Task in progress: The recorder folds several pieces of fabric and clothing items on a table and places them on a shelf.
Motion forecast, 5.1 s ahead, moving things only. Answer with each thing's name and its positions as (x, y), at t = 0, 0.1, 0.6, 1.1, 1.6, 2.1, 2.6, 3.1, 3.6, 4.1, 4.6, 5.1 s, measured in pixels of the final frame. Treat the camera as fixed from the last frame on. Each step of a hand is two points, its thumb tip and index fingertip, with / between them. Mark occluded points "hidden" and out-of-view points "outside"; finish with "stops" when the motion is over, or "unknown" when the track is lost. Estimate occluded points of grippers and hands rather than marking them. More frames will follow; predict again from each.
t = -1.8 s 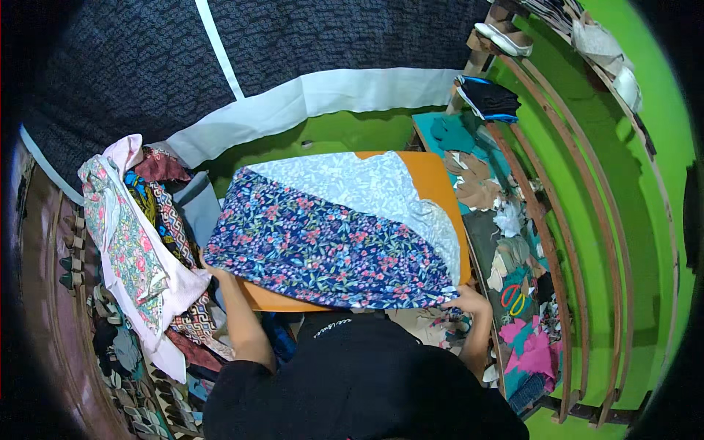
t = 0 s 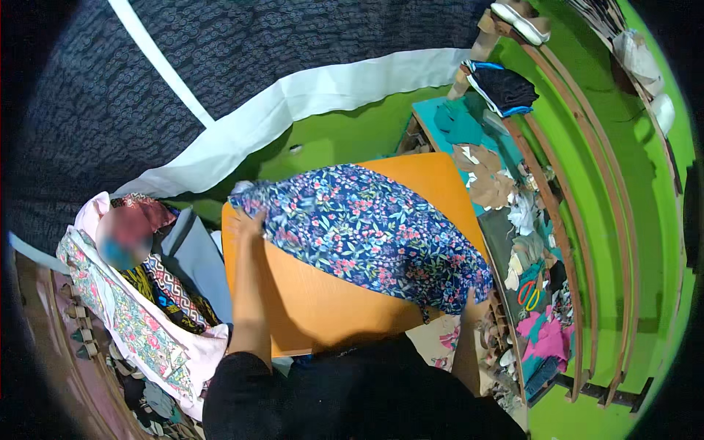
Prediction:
blue floral dress: (363, 229) (368, 231) (379, 234) (383, 237) (398, 255) (368, 229) (371, 231) (376, 232) (394, 270) (425, 288) (425, 289) (406, 276)
left hand: (253, 203)/(226, 200) (277, 219)/(258, 207) (398, 292)/(403, 268) (399, 289)/(406, 267) (399, 288)/(404, 266) (399, 292)/(393, 276) (296, 242)/(279, 238) (294, 224)/(284, 225) (342, 301)/(331, 293) (358, 268)/(358, 251) (416, 236)/(415, 232) (334, 242)/(333, 216)
right hand: (474, 286)/(490, 290) (461, 305)/(475, 309) (420, 327)/(420, 323) (483, 346)/(486, 348) (539, 265)/(554, 264) (387, 248)/(388, 240) (452, 289)/(477, 297) (464, 302)/(471, 303) (541, 314)/(542, 307) (561, 337)/(566, 331) (555, 358)/(557, 352) (558, 360)/(552, 360)

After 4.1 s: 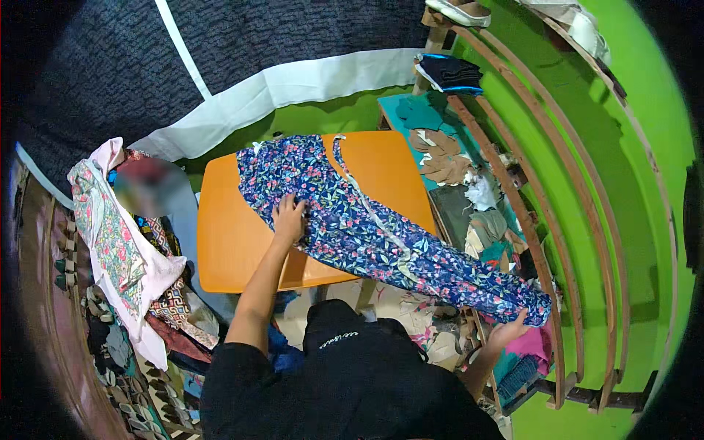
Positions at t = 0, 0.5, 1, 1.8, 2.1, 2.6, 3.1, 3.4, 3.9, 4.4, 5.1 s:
blue floral dress: (357, 231) (360, 236) (343, 223) (335, 184) (318, 203) (327, 210) (321, 209) (316, 210) (343, 214) (359, 219) (320, 198)
left hand: (304, 218)/(305, 201) (360, 195)/(359, 191) (289, 198)/(291, 176) (309, 216)/(317, 213) (281, 186)/(287, 192) (292, 158)/(282, 160) (257, 164)/(253, 163) (277, 175)/(280, 166) (310, 180)/(314, 169) (322, 237)/(326, 215) (286, 180)/(281, 173)
right hand: (525, 308)/(533, 304) (519, 331)/(523, 328) (528, 340)/(522, 344) (294, 186)/(304, 164) (343, 213)/(354, 197) (373, 248)/(383, 240) (340, 278)/(347, 266) (378, 272)/(393, 272) (449, 292)/(453, 289) (499, 265)/(506, 250) (335, 221)/(356, 207)

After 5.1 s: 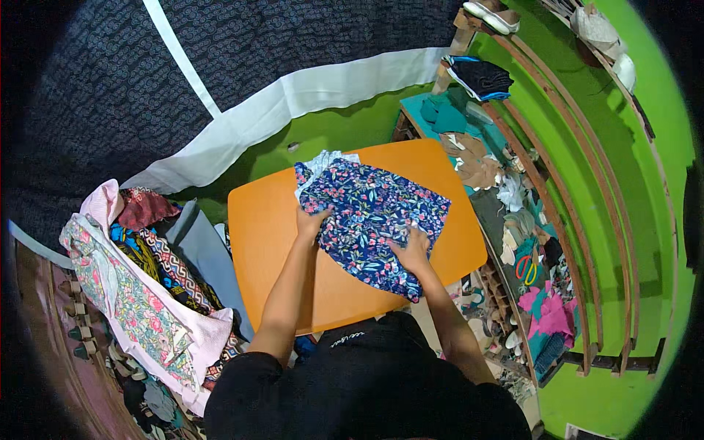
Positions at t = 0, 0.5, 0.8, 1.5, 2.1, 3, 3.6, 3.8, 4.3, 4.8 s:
blue floral dress: (372, 222) (345, 221) (370, 225) (361, 235) (390, 237) (382, 244) (391, 268) (400, 299) (400, 249) (382, 238)
left hand: (330, 207)/(320, 198) (265, 191)/(262, 190) (311, 199)/(296, 194) (328, 239)/(336, 233) (355, 238)/(363, 229) (364, 302)/(346, 302) (359, 325)/(358, 317) (355, 353)/(353, 349) (323, 233)/(336, 227) (358, 283)/(341, 287)
right hand: (392, 245)/(409, 227) (381, 255)/(409, 244) (398, 269)/(400, 264) (398, 235)/(409, 216) (430, 266)/(437, 253) (434, 269)/(440, 262) (445, 295)/(447, 283) (463, 315)/(468, 295) (465, 204)/(450, 198) (394, 213)/(401, 186)

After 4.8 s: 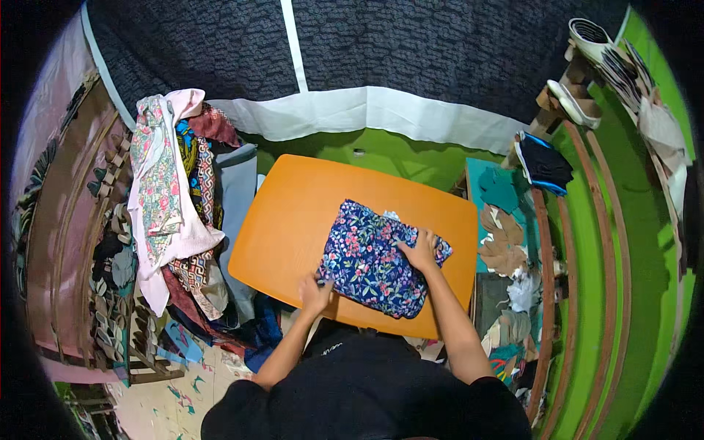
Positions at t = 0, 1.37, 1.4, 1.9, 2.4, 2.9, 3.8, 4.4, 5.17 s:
blue floral dress: (377, 258) (366, 226) (365, 234) (360, 238) (364, 227) (361, 227) (381, 239) (438, 217) (549, 152)
left hand: (333, 281)/(318, 276) (332, 260)/(334, 233) (331, 271)/(337, 248) (329, 286)/(341, 263) (335, 209)/(326, 220) (343, 261)/(347, 265) (366, 249)/(359, 242) (410, 229)/(412, 227) (529, 147)/(516, 133)
right hand: (400, 245)/(421, 227) (397, 264)/(401, 249) (396, 277)/(400, 261) (383, 287)/(377, 262) (399, 237)/(413, 240) (370, 214)/(382, 200) (394, 249)/(407, 245) (443, 238)/(439, 228) (552, 154)/(558, 161)

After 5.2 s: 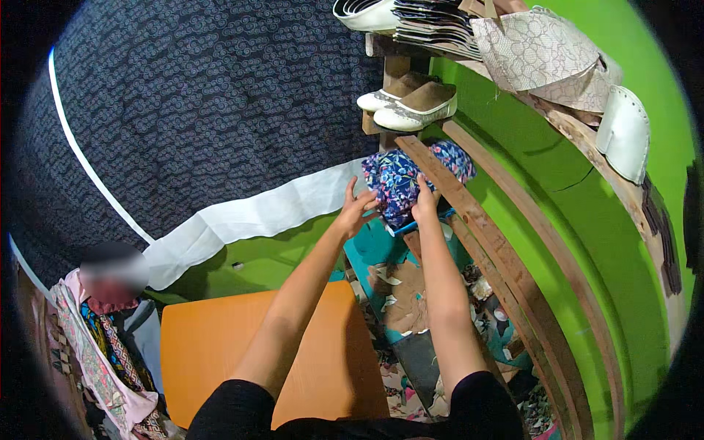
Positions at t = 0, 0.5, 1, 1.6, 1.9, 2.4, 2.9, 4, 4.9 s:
pale green and pink floral fabric: (93, 368) (93, 368) (93, 368) (93, 368) (93, 368) (90, 373) (78, 383) (99, 391) (110, 369)
left hand: (374, 194)/(358, 180) (381, 207)/(379, 188) (334, 285)/(338, 282) (202, 377)/(205, 377) (140, 389)/(144, 387) (129, 391)/(116, 385) (116, 398)/(113, 396) (98, 395)/(106, 388) (56, 267)/(56, 260)
right hand: (415, 177)/(431, 176) (418, 188)/(433, 189) (369, 263)/(382, 253) (254, 382)/(251, 377) (200, 403)/(199, 399) (180, 414)/(180, 411) (165, 399)/(164, 391) (154, 418)/(157, 415) (201, 423)/(196, 402)

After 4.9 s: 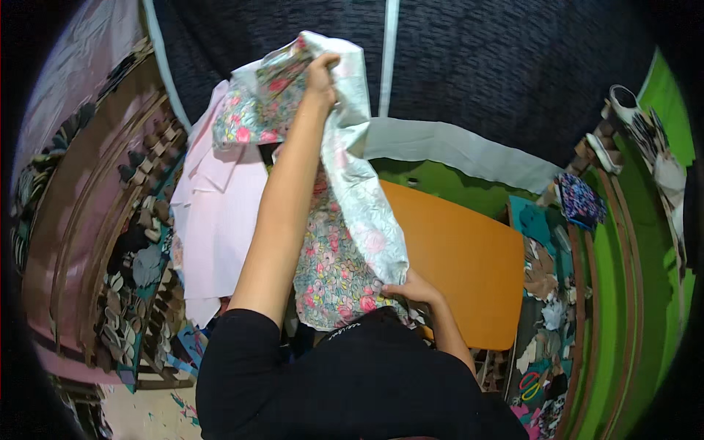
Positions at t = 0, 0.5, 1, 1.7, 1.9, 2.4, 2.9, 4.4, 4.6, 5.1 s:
pale green and pink floral fabric: (347, 187) (479, 180) (477, 250) (446, 252) (445, 256) (435, 261) (437, 254) (418, 258) (416, 264) (424, 311)
left hand: (334, 55)/(336, 52) (444, 57)/(452, 64) (439, 252)/(439, 257) (405, 258)/(397, 253) (395, 272)/(390, 268) (360, 277)/(359, 268) (367, 293)/(360, 285) (349, 248)/(339, 236) (339, 268)/(331, 266) (339, 341)/(328, 339)
right hand: (384, 292)/(384, 269) (497, 280)/(499, 274) (449, 299)/(448, 290) (485, 260)/(494, 255) (473, 269)/(473, 263) (468, 304)/(467, 297) (474, 314)/(470, 309) (454, 310)/(464, 305) (454, 319)/(462, 313) (459, 359)/(461, 358)

